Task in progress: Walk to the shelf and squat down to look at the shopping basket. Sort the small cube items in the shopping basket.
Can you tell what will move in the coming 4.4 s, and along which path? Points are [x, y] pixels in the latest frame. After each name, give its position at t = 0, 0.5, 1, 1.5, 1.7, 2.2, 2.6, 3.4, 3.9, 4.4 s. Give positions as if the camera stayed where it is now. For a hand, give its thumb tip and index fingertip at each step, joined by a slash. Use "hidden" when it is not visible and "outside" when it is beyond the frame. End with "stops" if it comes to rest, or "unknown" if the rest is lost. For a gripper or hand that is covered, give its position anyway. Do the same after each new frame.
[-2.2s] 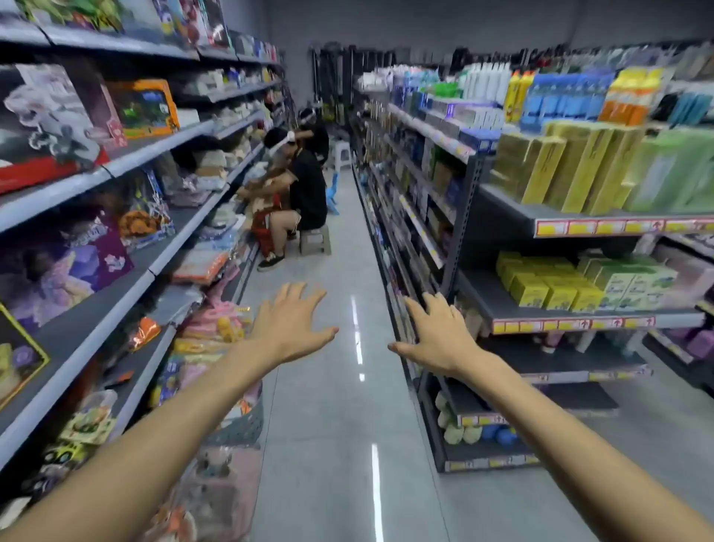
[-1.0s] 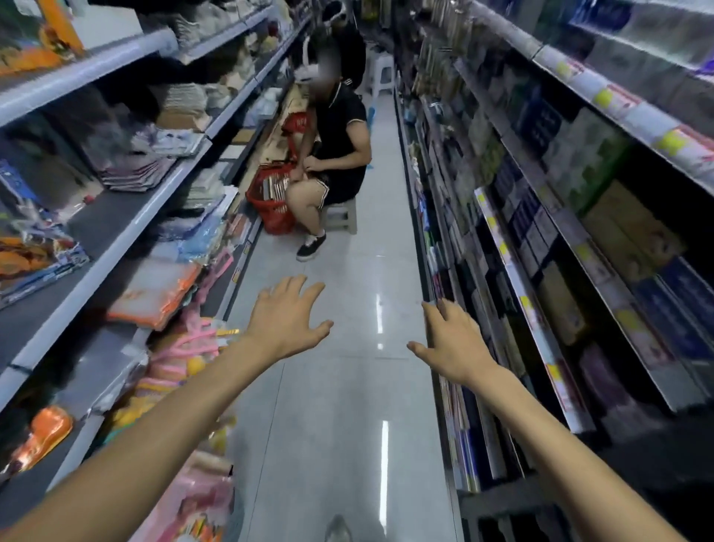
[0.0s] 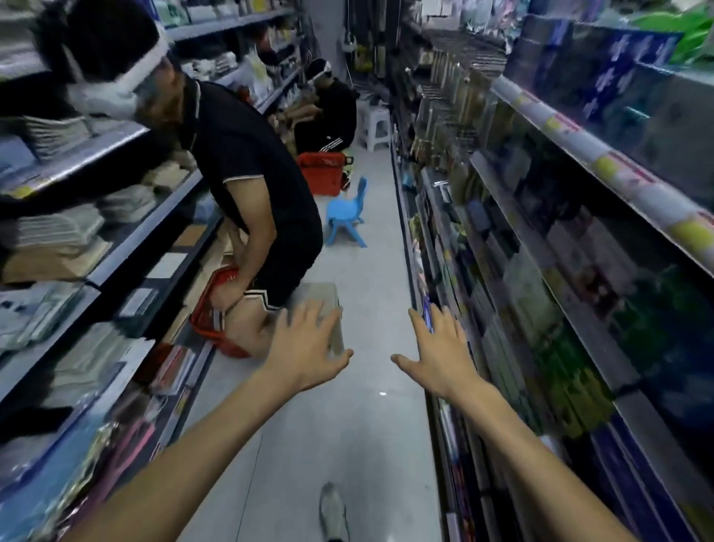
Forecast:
left hand: [351, 350]/[336, 308] [367, 207]/[362, 187] [366, 153]/[356, 144] [334, 130]/[323, 124] [322, 122]/[311, 120] [296, 114]/[284, 117] [274, 116]/[261, 120] [268, 133]/[258, 138] [279, 185]/[269, 185] [280, 195]/[271, 193]
right hand: [393, 350]/[416, 305] [396, 216]/[412, 193] [385, 156]/[393, 141] [353, 134]/[356, 124] [341, 123]/[341, 114] [310, 117]/[305, 110] [281, 116]/[275, 109] [273, 133]/[264, 136] [282, 178]/[273, 179] [286, 194]/[276, 191]

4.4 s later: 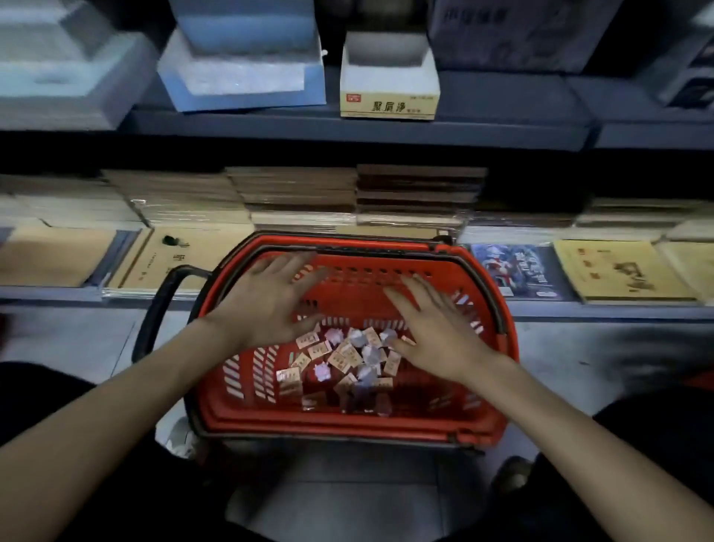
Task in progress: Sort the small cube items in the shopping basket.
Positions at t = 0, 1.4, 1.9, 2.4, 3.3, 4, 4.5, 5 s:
red shopping basket: [351, 339] [366, 342] [364, 350] [362, 347] [311, 373] [252, 383] stops
right hand: [388, 341]/[387, 288] [453, 396]/[469, 386] [403, 373]/[399, 357] [372, 373]/[357, 338] [397, 392]/[378, 363] [321, 399]/[297, 378] [316, 391]/[290, 400] [338, 403]/[309, 405]

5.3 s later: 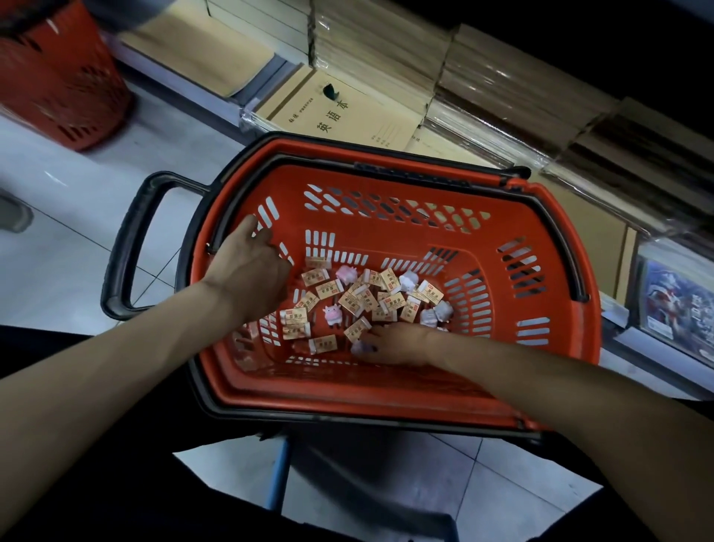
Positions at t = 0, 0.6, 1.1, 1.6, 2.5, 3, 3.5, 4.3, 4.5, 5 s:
red shopping basket: [386, 288] [382, 294] [384, 293] [384, 293] [398, 297] [390, 295] [381, 297] [383, 291] stops
right hand: [391, 353]/[360, 348] [404, 346]/[378, 344] [454, 341]/[429, 329] [419, 361]/[425, 344] [335, 316]/[328, 300] [348, 285]/[341, 265] [429, 328]/[426, 304] [442, 324]/[430, 311] [394, 328]/[374, 319] [435, 345]/[429, 326]

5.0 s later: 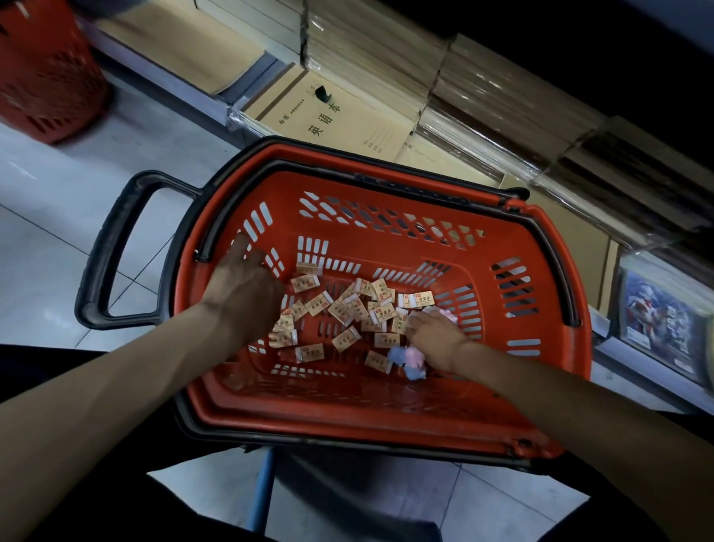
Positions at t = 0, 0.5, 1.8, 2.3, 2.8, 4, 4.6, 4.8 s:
red shopping basket: [377, 304] [373, 305] [369, 305] [386, 305] [390, 309] [398, 314] [404, 317] [407, 314]
bunch of tan-sleeved erasers: [336, 316] [331, 314] [313, 315] stops
left hand: [282, 305]/[274, 283] [280, 305]/[269, 293] [215, 220]/[192, 154] [234, 218]/[213, 159] [241, 221]/[222, 159] [263, 219]/[243, 158] [269, 279]/[273, 204] [248, 292]/[269, 225]
right hand: [424, 354]/[418, 334] [365, 312]/[379, 319] [400, 290]/[394, 284] [372, 305]/[362, 296] [354, 341]/[355, 307] [419, 301]/[418, 298] [489, 338]/[479, 317] [512, 358]/[510, 335]

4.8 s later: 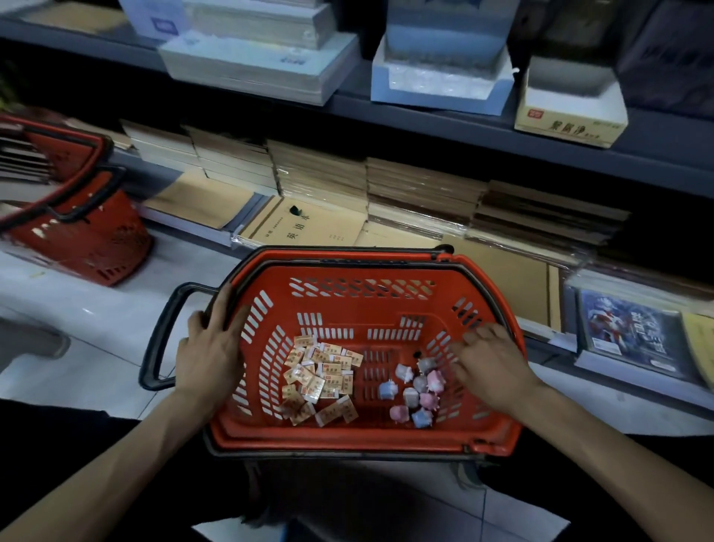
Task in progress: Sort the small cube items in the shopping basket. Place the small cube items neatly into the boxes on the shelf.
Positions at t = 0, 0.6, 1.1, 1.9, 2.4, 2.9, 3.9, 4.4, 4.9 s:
red shopping basket: [364, 353] [328, 340] [300, 334] [320, 337] [346, 347] [348, 348] [338, 345] [301, 237] [301, 237]
bunch of tan-sleeved erasers: [319, 379] [319, 379] [319, 379] [319, 379] [258, 381] [257, 377] [255, 336] [172, 292] [196, 285]
left hand: [239, 356]/[249, 305] [190, 351]/[193, 305] [144, 372]/[135, 325] [168, 343]/[167, 318] [170, 325]/[172, 320] [164, 321]/[168, 321] [162, 299]/[166, 294] [168, 278]/[202, 274] [180, 258]/[217, 259]
right hand: [464, 376]/[460, 358] [422, 343]/[425, 339] [374, 308]/[376, 306] [279, 367]/[277, 354] [265, 391]/[252, 340] [260, 390]/[259, 340] [236, 339]/[239, 338] [152, 311]/[144, 292] [172, 319]/[163, 259]

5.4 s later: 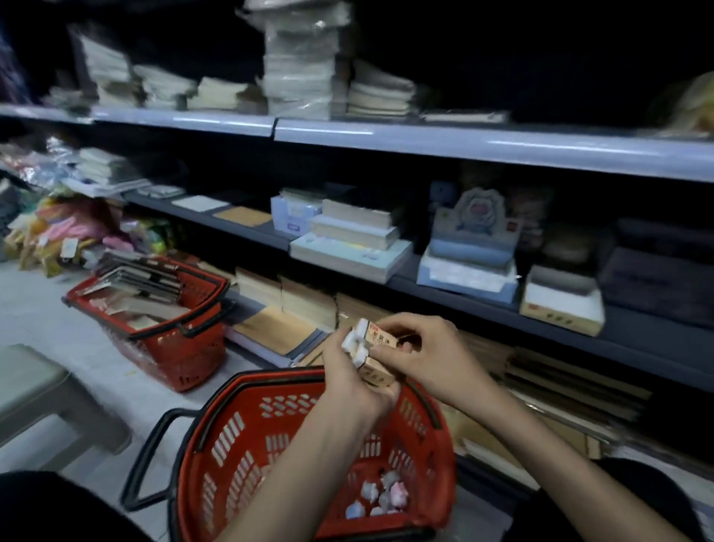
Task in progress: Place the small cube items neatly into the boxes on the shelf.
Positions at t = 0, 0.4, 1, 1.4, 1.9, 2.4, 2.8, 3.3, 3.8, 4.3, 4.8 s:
bunch of tan-sleeved erasers: [371, 352] [529, 321] [575, 303] [544, 303] [557, 328] [561, 332] [558, 313] [542, 298] [550, 309] hidden hidden
white eraser in tan sleeve: hidden [581, 270] [652, 300] [554, 278] [544, 285] [545, 284] [543, 279] [547, 269] stops
white eraser in tan sleeve: hidden hidden hidden hidden hidden hidden hidden hidden [566, 275] [560, 290] [558, 296]
left hand: [358, 320]/[391, 325] [505, 279]/[536, 289] [571, 274]/[582, 286] [559, 286]/[554, 293] [555, 306]/[541, 286] [566, 316]/[566, 311] [551, 296]/[562, 291] [504, 272]/[531, 273] [537, 289]/[551, 286] [556, 314]/[564, 315] [557, 316]/[559, 315]
right hand: [371, 351]/[370, 333] [584, 281]/[585, 262] [659, 310]/[667, 289] [562, 279]/[565, 284] [554, 288]/[547, 282] [577, 299]/[546, 289] [584, 288]/[550, 281] [533, 282]/[535, 286] [576, 276]/[573, 268] [573, 280]/[551, 271] [561, 300]/[564, 295]

